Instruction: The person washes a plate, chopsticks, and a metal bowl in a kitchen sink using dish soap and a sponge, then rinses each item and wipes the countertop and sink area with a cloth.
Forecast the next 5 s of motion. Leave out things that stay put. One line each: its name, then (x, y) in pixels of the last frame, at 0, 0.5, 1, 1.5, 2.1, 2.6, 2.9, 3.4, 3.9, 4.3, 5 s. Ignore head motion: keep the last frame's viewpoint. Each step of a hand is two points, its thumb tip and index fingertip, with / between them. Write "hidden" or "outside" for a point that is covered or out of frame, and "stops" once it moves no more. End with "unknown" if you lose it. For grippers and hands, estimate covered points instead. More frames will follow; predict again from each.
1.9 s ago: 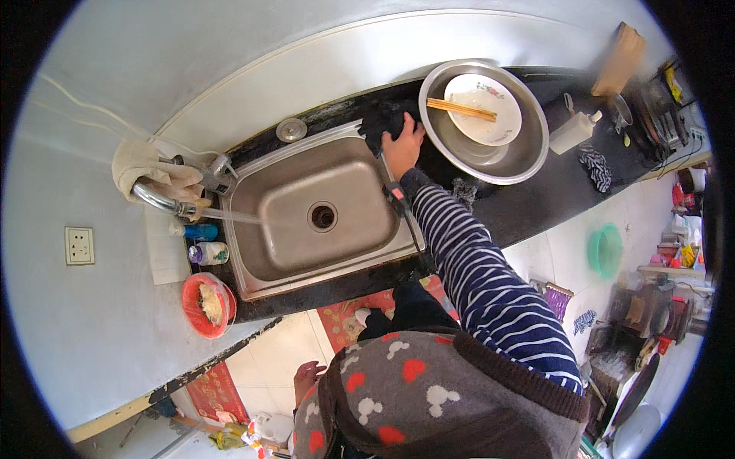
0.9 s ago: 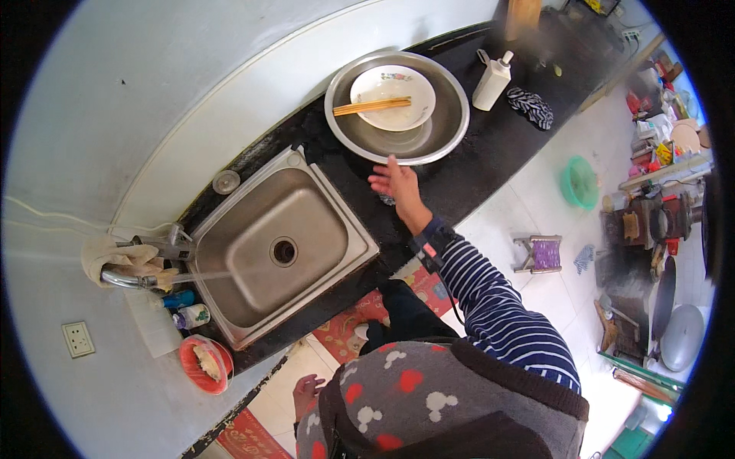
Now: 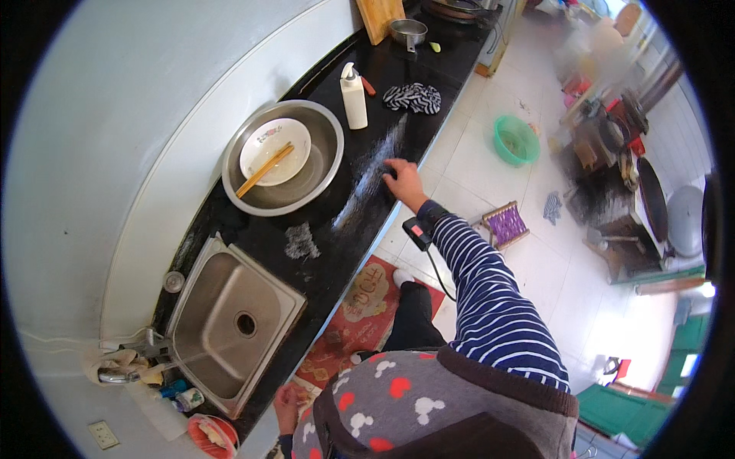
steel wool scrubber: (301, 241) (301, 241) (322, 281) (314, 354) (291, 395) (308, 431) (306, 445) (310, 450) (296, 442) (269, 405) (281, 225)
black and white striped cloth: (411, 99) (407, 98) (400, 148) (299, 249) (311, 249) (309, 257) (309, 257) (309, 257) (309, 257) (309, 257) (328, 252)
left hand: (293, 386)/(292, 381) (324, 254)/(304, 231) (344, 299)/(336, 281) (330, 363)/(319, 350) (304, 398)/(288, 393) (318, 430)/(302, 430) (316, 444)/(302, 445) (320, 449)/(306, 450) (306, 442)/(293, 441) (275, 409)/(262, 402) (272, 243)/(255, 223)
right hand: (384, 177)/(386, 163) (415, 109)/(416, 91) (413, 167)/(408, 150) (319, 253)/(305, 240) (333, 253)/(316, 233) (208, 282)/(213, 285) (171, 314)/(185, 313) (150, 323)/(170, 321) (145, 315)/(160, 312) (281, 280)/(263, 267) (348, 281)/(331, 263)

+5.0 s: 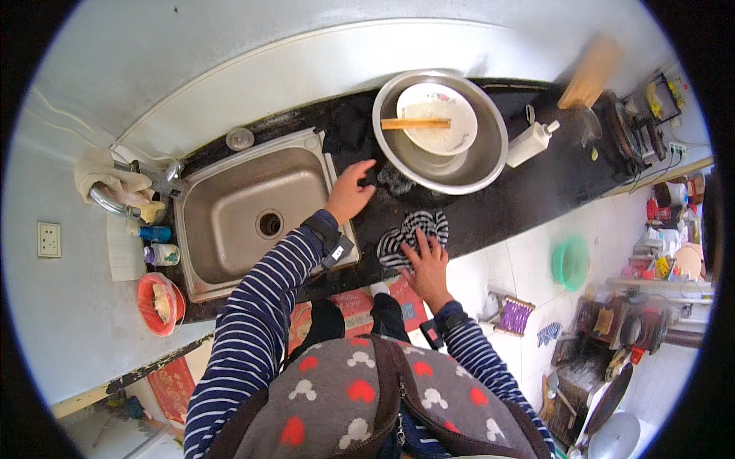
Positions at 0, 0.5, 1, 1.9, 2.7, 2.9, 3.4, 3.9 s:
black and white striped cloth: (412, 239) (411, 241) (415, 237) (297, 152) (325, 146) (338, 181) (364, 252) (363, 251)
black rag: (345, 129) (341, 126) (321, 138) (270, 273) (272, 275) (275, 275) (274, 255) (339, 147)
left hand: (372, 190)/(372, 159) (347, 153)/(350, 127) (316, 150)/(309, 140) (264, 300)/(257, 291) (269, 305)/(250, 275) (271, 305)/(256, 276) (270, 268)/(264, 245) (356, 173)/(340, 138)
right hand: (403, 271)/(405, 247) (400, 273)/(399, 246) (413, 264)/(408, 244) (300, 166)/(290, 149) (330, 165)/(325, 146) (342, 206)/(334, 182) (378, 283)/(362, 260) (377, 280)/(362, 257)

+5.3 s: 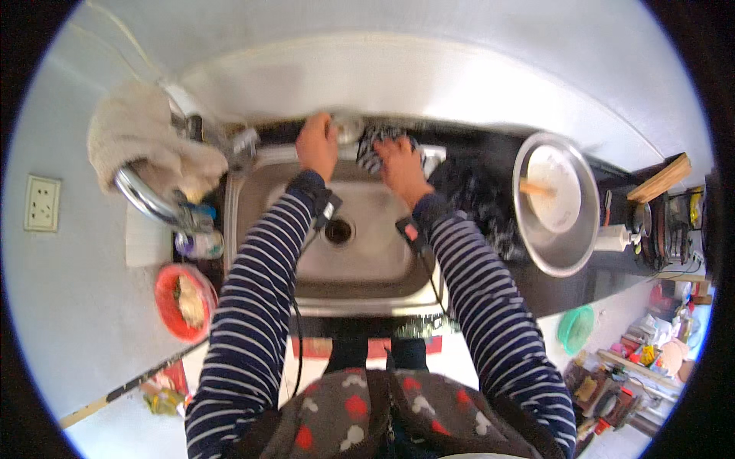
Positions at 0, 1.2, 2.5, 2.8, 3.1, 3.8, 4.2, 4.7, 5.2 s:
black and white striped cloth: (382, 147) (380, 145) (344, 129) (393, 135) (425, 135) (354, 134) (412, 134) (398, 135) (331, 157)
round metal sink strainer: (346, 126) (297, 282) (296, 284) (295, 283) (299, 284) (297, 285) (298, 284) (297, 283) (306, 280)
left hand: (335, 130)/(327, 124) (289, 291)/(282, 288) (288, 292)/(281, 288) (288, 292)/(281, 288) (291, 292)/(284, 288) (290, 293)/(283, 288) (291, 292)/(285, 288) (290, 292)/(283, 288) (298, 289)/(289, 287)
right hand: (385, 172)/(377, 143) (385, 159)/(384, 139) (327, 145)/(326, 140) (398, 146)/(391, 137) (409, 149)/(403, 141) (358, 147)/(339, 132) (394, 149)/(386, 137) (398, 147)/(391, 137) (342, 176)/(325, 159)

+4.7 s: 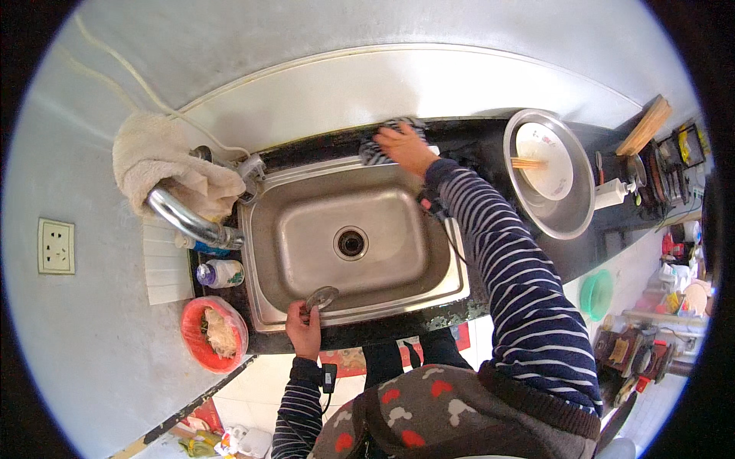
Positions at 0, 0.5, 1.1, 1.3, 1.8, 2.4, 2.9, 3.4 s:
steel wool scrubber: (504, 216) (504, 216) (504, 216) (504, 216) (501, 214) (283, 163) (360, 144) (379, 139)
black and white striped cloth: (390, 141) (334, 171) (524, 271) stops
round metal sink strainer: (320, 298) (329, 292) (481, 264) (483, 261) (489, 265) stops
left hand: (315, 308)/(308, 306) (323, 303)/(314, 302) (476, 265)/(470, 260) (478, 257)/(475, 247) (500, 226)/(508, 211) (289, 160)/(276, 158) (356, 148)/(347, 144) (368, 145)/(360, 143)
right hand: (393, 153)/(385, 144) (347, 187)/(329, 174) (532, 286)/(532, 263) (519, 277)/(519, 256) (516, 276)/(519, 255) (516, 277)/(519, 259) stops

